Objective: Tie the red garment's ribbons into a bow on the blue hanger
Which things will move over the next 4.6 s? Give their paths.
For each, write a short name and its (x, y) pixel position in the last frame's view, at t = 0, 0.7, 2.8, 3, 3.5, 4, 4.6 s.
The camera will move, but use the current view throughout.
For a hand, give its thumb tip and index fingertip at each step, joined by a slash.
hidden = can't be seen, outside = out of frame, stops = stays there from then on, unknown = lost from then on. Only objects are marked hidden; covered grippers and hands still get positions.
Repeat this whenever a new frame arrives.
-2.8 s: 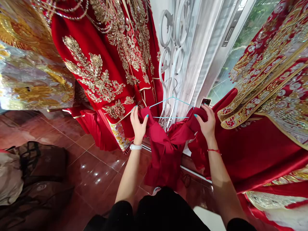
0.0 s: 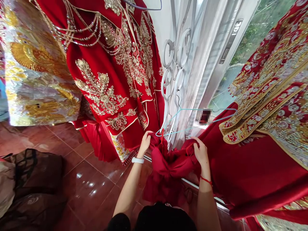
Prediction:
red dress with ribbon loops: (169, 167) (171, 170) (167, 176) (168, 176) (168, 179) (166, 179) (166, 172)
light blue wire hanger: (190, 118) (185, 117) (169, 126) stops
left hand: (150, 136)/(154, 133) (165, 132)/(164, 136) (147, 180)/(146, 180) (144, 170)/(142, 176) (141, 161)/(142, 158) (142, 167)/(142, 167) (136, 151)/(128, 143)
right hand: (195, 144)/(190, 138) (196, 145)/(190, 140) (193, 143)/(190, 142) (195, 145)/(192, 143) (200, 150)/(200, 153) unknown

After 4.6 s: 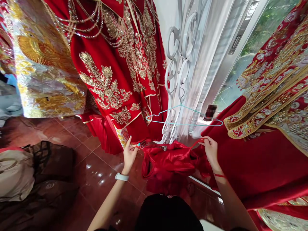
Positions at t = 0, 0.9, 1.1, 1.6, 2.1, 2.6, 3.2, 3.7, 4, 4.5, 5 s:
red dress with ribbon loops: (168, 166) (161, 162) (162, 162) (165, 165) (167, 165) (171, 167) (176, 169) (173, 165) (173, 164) (171, 160) (166, 165)
light blue wire hanger: (183, 116) (176, 116) (175, 118) (180, 120) (183, 120) (179, 118) (183, 123) (180, 121) (180, 120) (177, 118) (176, 118)
left hand: (140, 145)/(132, 137) (142, 135)/(123, 126) (139, 131)/(117, 123) (154, 124)/(134, 109) (159, 126)/(159, 123) (156, 123)/(157, 124) (154, 125)/(153, 127) (156, 126)/(156, 128) (157, 124)/(157, 126) (148, 147)/(147, 140) (151, 157)/(150, 156)
right hand: (203, 139)/(202, 140) (172, 120)/(169, 127) (172, 124)/(172, 128) (177, 128)/(178, 128) (178, 127)/(178, 130) (208, 140)/(207, 136) (228, 136)/(232, 132) (214, 121)/(213, 118) (206, 120)/(205, 118) (192, 132)/(192, 126) (161, 130)/(160, 126)

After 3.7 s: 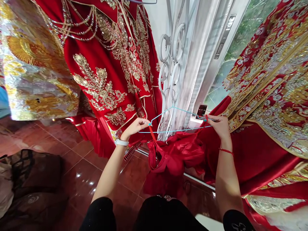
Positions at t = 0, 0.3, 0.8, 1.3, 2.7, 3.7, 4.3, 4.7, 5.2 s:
red dress with ribbon loops: (169, 162) (169, 161) (167, 157) (163, 163) (162, 160) (166, 158) (171, 154) stops
left hand: (152, 125)/(151, 127) (152, 124)/(153, 126) (144, 147)/(143, 140) (147, 157)/(146, 155) (146, 126)/(146, 126) (154, 129)/(157, 123) (191, 127)/(191, 124) (189, 128)/(190, 125) (191, 128)/(191, 127)
right hand: (204, 119)/(204, 116) (197, 118)/(196, 116) (186, 130)/(186, 124) (157, 130)/(155, 126) (156, 130)/(153, 132) (190, 142)/(192, 141) (206, 139)/(205, 140) (207, 137)/(214, 139) (202, 123)/(206, 124)

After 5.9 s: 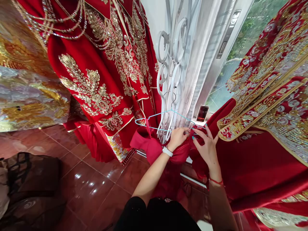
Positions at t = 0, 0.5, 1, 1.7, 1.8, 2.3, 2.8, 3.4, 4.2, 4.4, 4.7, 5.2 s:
red dress with ribbon loops: (171, 162) (166, 161) (161, 161) (164, 159) (164, 158) (166, 161) (168, 161) (173, 160) (174, 160) (174, 162) (173, 162) (166, 159)
left hand: (189, 134)/(192, 132) (142, 138)/(137, 132) (140, 140)/(139, 135) unknown
right hand: (194, 138)/(192, 132) (190, 147)/(188, 144) (146, 134)/(147, 128) (146, 135)/(146, 134) (147, 134)/(146, 133) (162, 135)/(160, 134) (205, 132)/(205, 127) (212, 127)/(212, 127) (197, 129)/(196, 123) (194, 128)/(193, 124) (201, 135)/(202, 128) (181, 195)/(180, 190)

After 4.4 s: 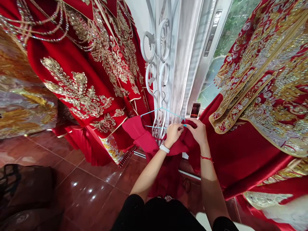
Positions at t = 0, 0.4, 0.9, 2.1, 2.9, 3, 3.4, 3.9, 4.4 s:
red dress with ribbon loops: (169, 159) (168, 159) (162, 157) (161, 157) (160, 156) (160, 163) (160, 165) stops
light blue wire hanger: (163, 119) (161, 120) (156, 119) stops
left hand: (182, 129)/(184, 127) (176, 130)/(180, 125) (149, 206)/(153, 202) (134, 125)/(133, 120) (121, 128)/(123, 123) (129, 138)/(130, 133) (133, 145)/(135, 143) (140, 152)/(139, 146) (142, 154)/(139, 148)
right hand: (185, 124)/(185, 121) (192, 130)/(193, 123) (178, 190)/(177, 185) (190, 119)/(190, 119) (194, 126)/(191, 124) (190, 133)/(187, 131) (181, 136)/(179, 135) stops

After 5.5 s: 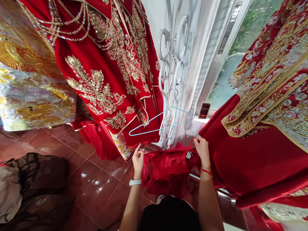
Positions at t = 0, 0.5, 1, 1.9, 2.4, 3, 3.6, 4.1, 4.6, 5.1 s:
red dress with ribbon loops: (167, 168) (165, 168) (159, 165) (162, 163) (165, 164) (169, 166) (177, 168) (177, 164) (175, 161) (172, 161)
light blue wire hanger: (168, 121) (170, 119) (170, 119) (175, 121) (176, 121) (177, 120) (179, 123) (178, 123) (176, 121) (175, 118)
left hand: (144, 150)/(140, 144) (143, 152)/(133, 145) (138, 154)/(131, 154) (139, 129)/(129, 116) (153, 126)/(153, 112) (154, 127)/(155, 126) (153, 129)/(153, 127) (154, 128)/(154, 128) (154, 127)/(154, 126) (152, 166)/(151, 170)
right hand: (194, 138)/(195, 144) (175, 130)/(171, 132) (167, 126)/(165, 129) (174, 128)/(173, 129) (174, 129)/(172, 130) (192, 135)/(189, 134) (224, 137)/(223, 134) (209, 121)/(207, 121) (201, 122)/(202, 120) (191, 143)/(192, 139)

